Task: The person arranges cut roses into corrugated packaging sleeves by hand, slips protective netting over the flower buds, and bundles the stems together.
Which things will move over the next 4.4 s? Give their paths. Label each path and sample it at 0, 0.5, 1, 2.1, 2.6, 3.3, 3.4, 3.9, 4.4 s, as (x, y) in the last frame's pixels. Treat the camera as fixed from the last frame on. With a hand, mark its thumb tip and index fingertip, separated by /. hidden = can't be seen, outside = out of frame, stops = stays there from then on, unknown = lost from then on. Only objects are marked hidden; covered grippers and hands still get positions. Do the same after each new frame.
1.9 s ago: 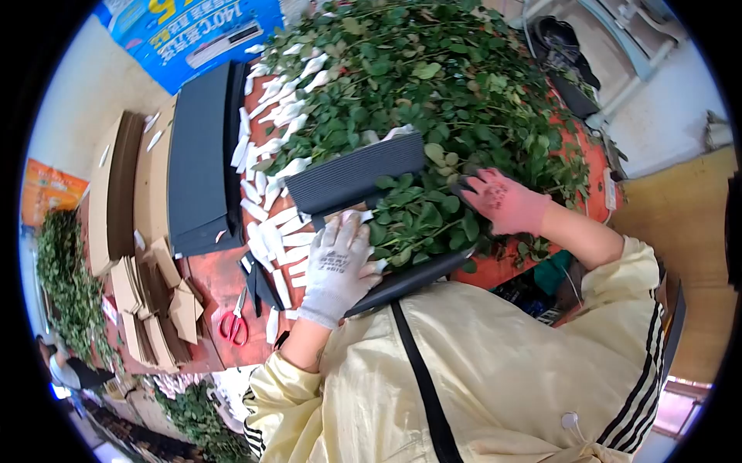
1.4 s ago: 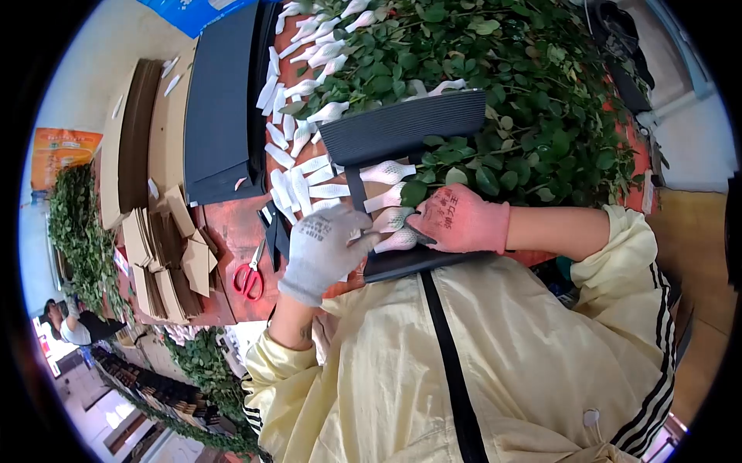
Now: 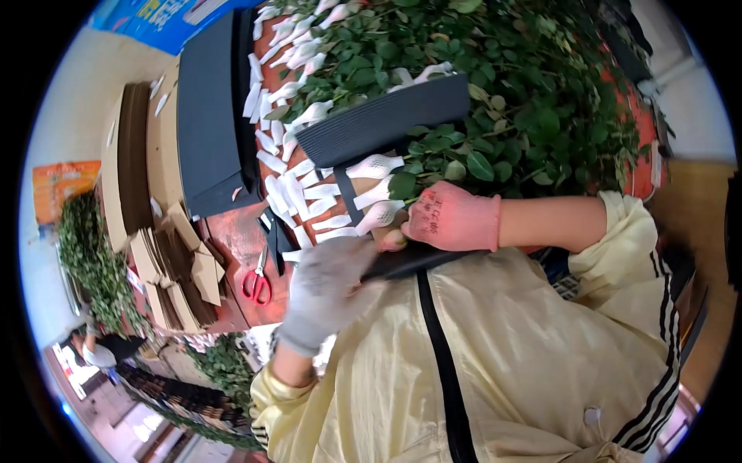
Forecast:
pink rose: (383, 190) (383, 190) (383, 190) (374, 197) stops
pink rose: (378, 167) (378, 167) (378, 167) (378, 167) (378, 167) (378, 167) (378, 167) (376, 178) (373, 182)
white bud net: (373, 168) (373, 168) (373, 168) (373, 168) (373, 168) (373, 168) (373, 168) (369, 180) (366, 183)
left hand: (381, 284)/(375, 247) (397, 274)/(389, 241) (352, 244)/(353, 230) (407, 264)/(397, 242) (359, 219)/(352, 206) (337, 224)/(341, 200) (375, 226)/(379, 203) (384, 231)/(385, 208) (354, 194)/(350, 178)
right hand: (419, 230)/(424, 227) (429, 218)/(399, 206) (424, 219)/(398, 204) (405, 204)/(385, 177) (406, 201)/(391, 189) (410, 200)/(394, 192) (413, 200)/(392, 184) (408, 187)/(388, 159) (412, 182)/(393, 168)

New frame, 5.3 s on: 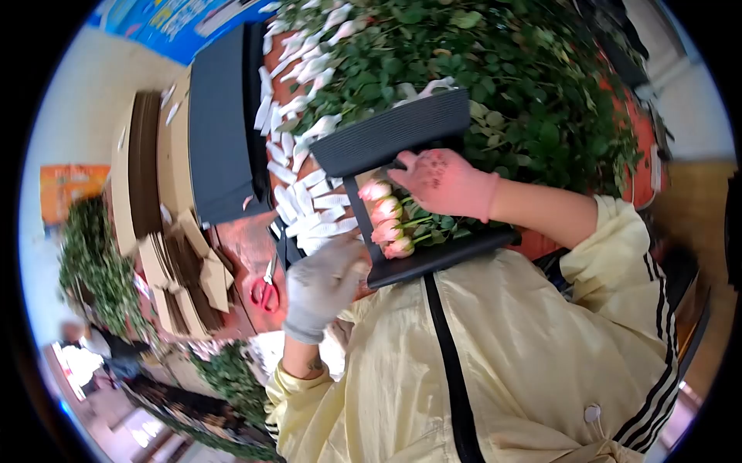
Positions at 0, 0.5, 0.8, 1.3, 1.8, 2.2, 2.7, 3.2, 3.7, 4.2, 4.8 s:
pink rose: hidden hidden hidden hidden hidden hidden hidden (350, 30) (319, 56) (263, 25) (329, 119)
white bud net: hidden hidden hidden hidden hidden hidden hidden (344, 33) (311, 59) (239, 39) (306, 120)
left hand: (359, 265)/(358, 242) (417, 281)/(411, 254) (417, 280)/(408, 253) (413, 272)/(400, 237) (397, 246)/(391, 212) (400, 251)/(395, 221) (382, 221)/(373, 191) (379, 222)/(376, 195) (384, 215)/(376, 193) (199, 68)/(204, 30) (195, 143)/(243, 117)
right hand: (418, 189)/(398, 177) (422, 224)/(410, 214) (427, 229)/(415, 220) (416, 211)/(408, 196) (413, 215)/(411, 205) (406, 182)/(397, 174) (406, 190)/(399, 185) (384, 38)/(380, 35) (401, 5)/(384, 2) outside (429, 130)/(396, 83)

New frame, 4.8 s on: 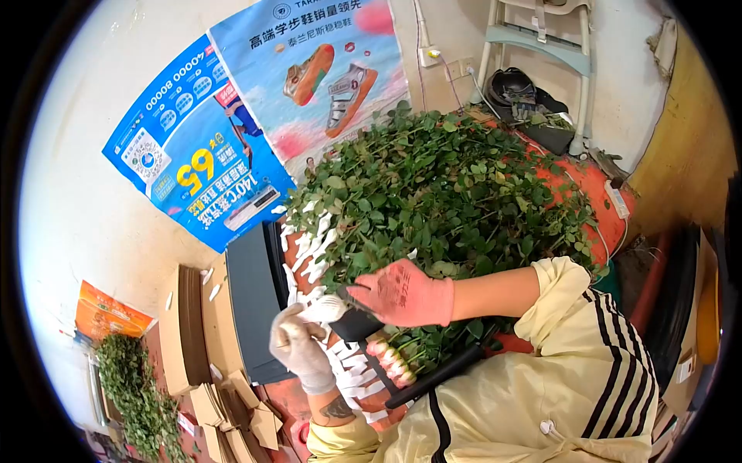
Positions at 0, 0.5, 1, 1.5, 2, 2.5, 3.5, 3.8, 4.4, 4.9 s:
pink rose: (332, 308) (455, 267) outside (371, 341) (366, 341) (371, 337) stops
white bud net: (321, 310) (292, 345) (305, 360) hidden hidden hidden hidden hidden hidden hidden
black corrugated wrapping sheet: (417, 347) (417, 347) (417, 347) (417, 347) (417, 347) (417, 347) (417, 347) (417, 347) (417, 347) (423, 367)
left hand: (276, 321)/(292, 310) (276, 343)/(284, 344) (310, 374)/(299, 361) (412, 360)/(381, 339) (416, 365)/(387, 343) (400, 363)/(383, 340) (375, 375)/(364, 358) (391, 384)/(373, 356) (350, 364)/(347, 352) (412, 419)/(418, 414)
right hand: (379, 303)/(358, 284) (451, 266)/(443, 245) (584, 11)/(582, 3) (405, 326)/(387, 325) (395, 335)/(378, 331) (397, 326)/(385, 325) (409, 325)/(400, 323) (410, 323)/(398, 320) (427, 316)/(411, 302) (476, 347)/(457, 327)

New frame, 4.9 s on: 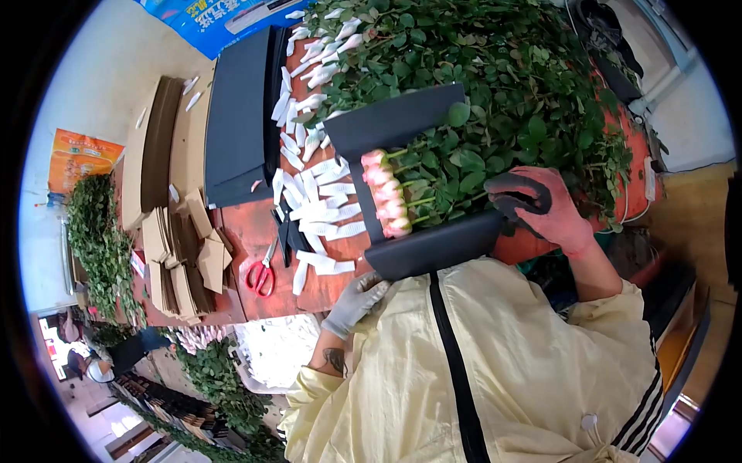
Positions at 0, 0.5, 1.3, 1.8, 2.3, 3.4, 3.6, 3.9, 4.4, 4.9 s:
black corrugated wrapping sheet: (423, 220) (420, 230) (411, 176) (406, 180) (410, 176) (410, 179) (409, 179) (406, 177) (410, 178) (401, 179)
black plier stapler: (288, 234) (288, 234) (288, 234) (288, 229) (286, 223) (298, 157) (299, 159) (302, 156) (312, 303) (298, 237)
left hand: (388, 286)/(394, 280) (354, 282)/(372, 280) (356, 162)/(350, 157) (278, 236)/(273, 224) (290, 246)/(301, 233) (301, 165)/(270, 142) (303, 151)/(278, 141) (286, 153)/(270, 139) (327, 304)/(329, 290) (216, 260)/(198, 242)
right hand: (513, 217)/(503, 179) (475, 264)/(457, 238) (430, 163)/(419, 153) (396, 192)/(387, 166) (399, 197)/(390, 170) (413, 141)/(395, 149) (411, 138)/(387, 147) (402, 143)/(381, 155) (415, 175)/(389, 156) (401, 203)/(391, 167)

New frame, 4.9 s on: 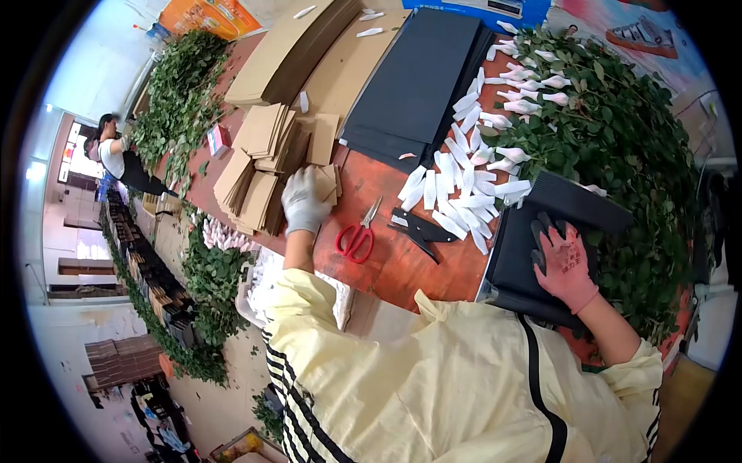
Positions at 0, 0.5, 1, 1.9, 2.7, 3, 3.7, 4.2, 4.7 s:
black corrugated wrapping sheet: (545, 249) (558, 253) (553, 251) (541, 266) stops
small brown cardboard piece: (323, 184) (338, 165) (541, 262) (538, 259) (525, 269) stops
bunch of netted roses: hidden hidden hidden (594, 109) (686, 77) (614, 106) (605, 107) hidden (704, 115)
left hand: (322, 197)/(315, 168) (347, 192)/(355, 184) (517, 318)/(535, 283) (556, 294)/(553, 263) (576, 114)/(570, 102) (580, 79)/(588, 92) (585, 91)/(591, 88) (551, 116)/(547, 110) (551, 55)/(549, 51)
right hand: (536, 268)/(544, 234) (550, 274)/(551, 236) (563, 265)/(562, 265) (589, 125)/(588, 115) (694, 103)/(692, 78) (635, 117)/(625, 95) (625, 110)/(620, 84) unknown

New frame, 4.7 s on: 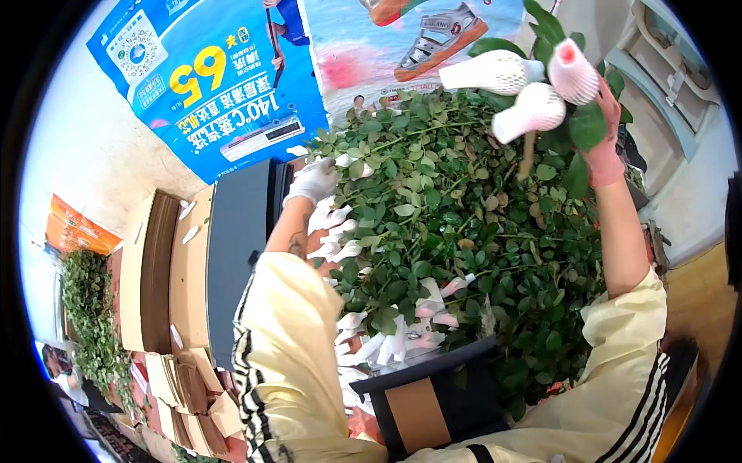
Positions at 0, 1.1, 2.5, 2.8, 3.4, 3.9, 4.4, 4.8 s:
bunch of netted roses: (551, 98) (575, 136) (571, 275) (582, 409) (617, 385) (555, 360) (664, 390) (651, 383)
left hand: (334, 172)/(334, 163) (353, 217)/(344, 200) (460, 422)/(458, 326) (558, 462)/(579, 447) (609, 436)/(636, 415) (569, 426)/(563, 384) unknown
right hand: (560, 100)/(567, 66) (594, 132)/(597, 105) (577, 277)/(582, 231) (575, 367)/(606, 342) (554, 400)/(571, 370) (542, 350)/(576, 316) (584, 407)/(612, 374) (592, 372)/(610, 340)

